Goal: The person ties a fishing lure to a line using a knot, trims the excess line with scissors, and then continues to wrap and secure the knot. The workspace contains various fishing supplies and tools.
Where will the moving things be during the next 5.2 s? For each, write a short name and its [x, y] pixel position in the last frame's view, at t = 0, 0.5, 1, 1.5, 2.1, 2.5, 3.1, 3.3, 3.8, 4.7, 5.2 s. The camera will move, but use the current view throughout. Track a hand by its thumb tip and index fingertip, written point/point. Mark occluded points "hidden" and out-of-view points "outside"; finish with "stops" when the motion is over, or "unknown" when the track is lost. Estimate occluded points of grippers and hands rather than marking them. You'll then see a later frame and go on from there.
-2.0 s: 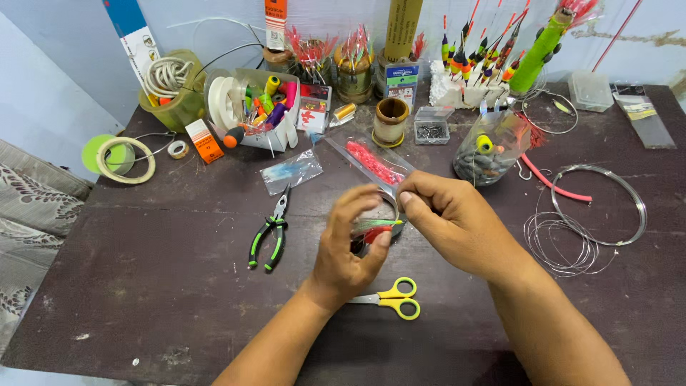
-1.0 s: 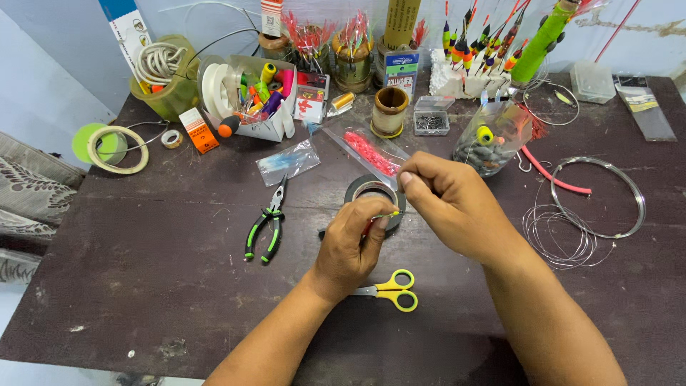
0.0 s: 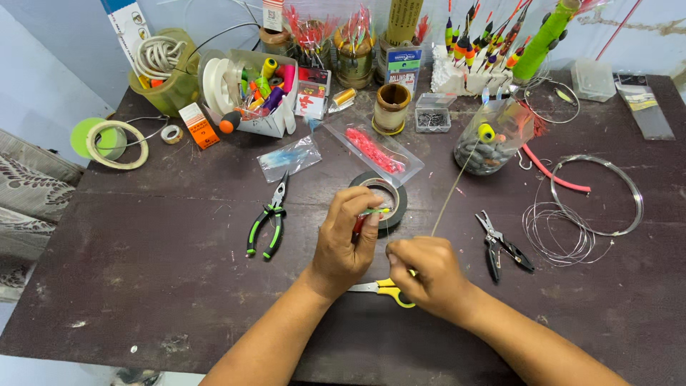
thin yellow thread: [442, 212] [451, 215] [472, 188] [385, 188] [450, 205] [462, 204] [390, 197] [387, 195] [445, 185] [455, 206] [383, 200]
left hand: [373, 215]/[380, 200] [375, 214]/[383, 205] [375, 214]/[383, 204] [373, 212]/[382, 202] [372, 213]/[385, 202] [372, 215]/[380, 205] [375, 217]/[383, 208] [374, 218]/[382, 209] [370, 216]/[378, 208] [370, 217]/[382, 206] [372, 221]/[384, 213]
right hand: [390, 256]/[389, 260] [394, 260]/[398, 267] [395, 250]/[405, 241] [386, 174]/[390, 181] [385, 256]/[390, 254] [402, 254]/[407, 259] [396, 176]/[393, 185] [392, 176]/[389, 182] [382, 224]/[380, 225] [389, 259]/[389, 253] [391, 188]/[382, 185]

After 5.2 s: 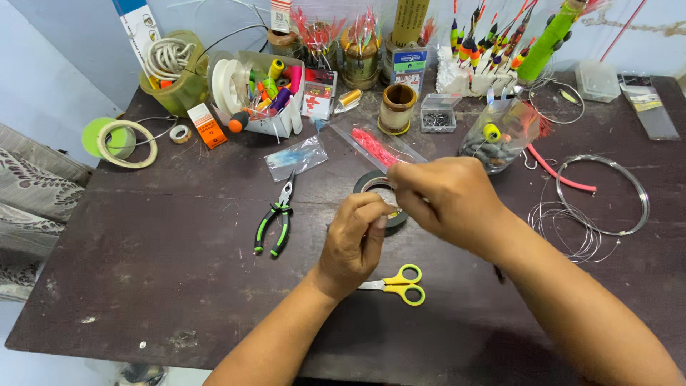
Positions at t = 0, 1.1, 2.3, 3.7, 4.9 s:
thin yellow thread: [392, 196] [455, 198] [443, 183] [460, 190] [432, 182]
right hand: [401, 184]/[392, 181] [394, 231]/[400, 241] [460, 234]/[478, 191] [432, 195]/[416, 206] [384, 222]/[387, 223]

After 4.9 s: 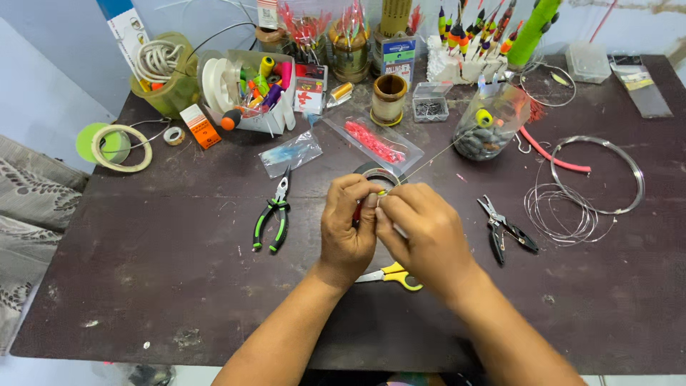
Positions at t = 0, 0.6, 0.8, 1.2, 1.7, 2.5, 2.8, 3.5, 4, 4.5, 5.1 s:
red and green fishing lure: [366, 204] [363, 204] [363, 205] [364, 202] [366, 203] [358, 200] [346, 196] [342, 192] [337, 191] [344, 197] [358, 203]
thin yellow thread: [423, 166] [406, 157] [414, 154] [426, 143] [432, 152] [432, 153] [425, 159] [432, 173] [450, 178] [457, 167] [457, 167]
left hand: [370, 195]/[382, 189] [370, 196]/[380, 189] [369, 195]/[381, 187] [370, 195]/[381, 188] [372, 195]/[380, 189] [360, 190]/[372, 187] [351, 186]/[361, 184] [334, 180]/[345, 177] [330, 178]/[341, 174] [349, 188]/[357, 182] [363, 194]/[373, 188]
right hand: [378, 209]/[381, 211] [388, 174]/[388, 197] [387, 171]/[393, 192] [378, 174]/[387, 189] [377, 185]/[382, 194] [390, 184]/[376, 184] [375, 206]/[394, 228] [397, 218]/[418, 240] [434, 225]/[449, 245] [525, 224]/[514, 210] [371, 208]/[371, 186]

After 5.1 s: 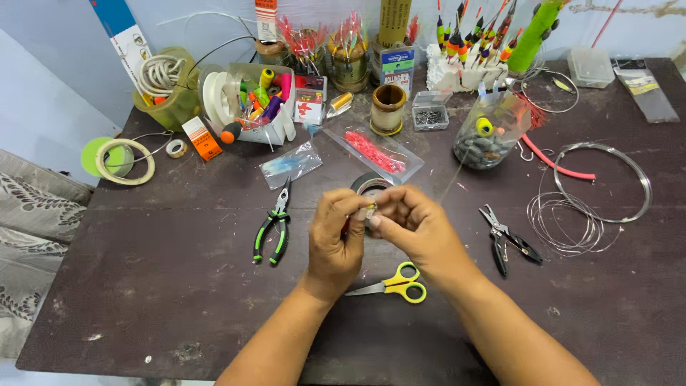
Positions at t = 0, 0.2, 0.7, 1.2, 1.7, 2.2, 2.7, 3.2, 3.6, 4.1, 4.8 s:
red and green fishing lure: [356, 217] [356, 215] [360, 217] [360, 221] [364, 221] [361, 220] [365, 222] [373, 221] stops
left hand: [362, 207]/[371, 201] [361, 207]/[372, 201] [365, 212]/[373, 204] [367, 214]/[372, 210] [370, 214]/[374, 210] [367, 213]/[371, 208] [372, 215]/[377, 212] [389, 224]/[375, 196] [382, 216]/[377, 209] [277, 194]/[282, 196] [372, 226]/[339, 208]
right hand: [370, 221]/[370, 198] [385, 215]/[383, 210] [381, 231]/[379, 227] [390, 222]/[386, 218] [384, 209]/[381, 200] [385, 227]/[381, 222] [383, 202]/[380, 192] [393, 210]/[388, 206] stops

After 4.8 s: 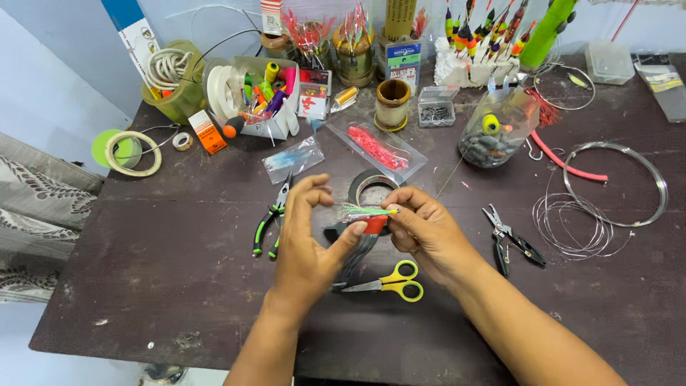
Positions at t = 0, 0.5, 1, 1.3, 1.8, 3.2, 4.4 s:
red and green fishing lure: [370, 221] [367, 221] [379, 222] [373, 224] [354, 217] [360, 217] [361, 218]
left hand: [363, 225]/[332, 206] [328, 209]/[332, 221] [413, 234]/[397, 186] [397, 229]/[389, 198] [380, 219]/[364, 195] [365, 216]/[372, 208] [362, 216]/[376, 204]
right hand: [388, 209]/[385, 204] [389, 209]/[386, 206] [387, 206]/[386, 205] [387, 211]/[384, 208] [384, 204]/[381, 197] [381, 194]/[376, 187] [397, 233]/[382, 217]

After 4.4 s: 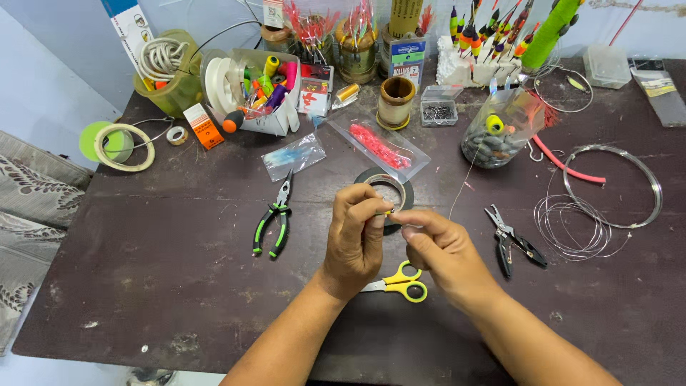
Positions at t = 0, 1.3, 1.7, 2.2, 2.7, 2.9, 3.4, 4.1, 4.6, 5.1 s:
red and green fishing lure: [375, 218] [376, 218] [380, 224] [395, 231] [396, 230] [398, 230] [395, 229] [384, 228] [374, 232] [375, 231]
left hand: [376, 216]/[390, 204] [376, 216]/[382, 207] [375, 225]/[382, 217] [388, 235]/[397, 224] [393, 229]/[406, 223] [393, 228]/[407, 223] [390, 228]/[404, 221] [382, 223]/[394, 217] stops
right hand: [407, 233]/[391, 217] [407, 250]/[390, 237] [399, 218]/[373, 212] [418, 204]/[391, 202] [437, 189]/[411, 188] [436, 192]/[413, 198] [443, 206]/[425, 219] [399, 241]/[393, 245] [406, 235]/[401, 252] [408, 221]/[410, 243]

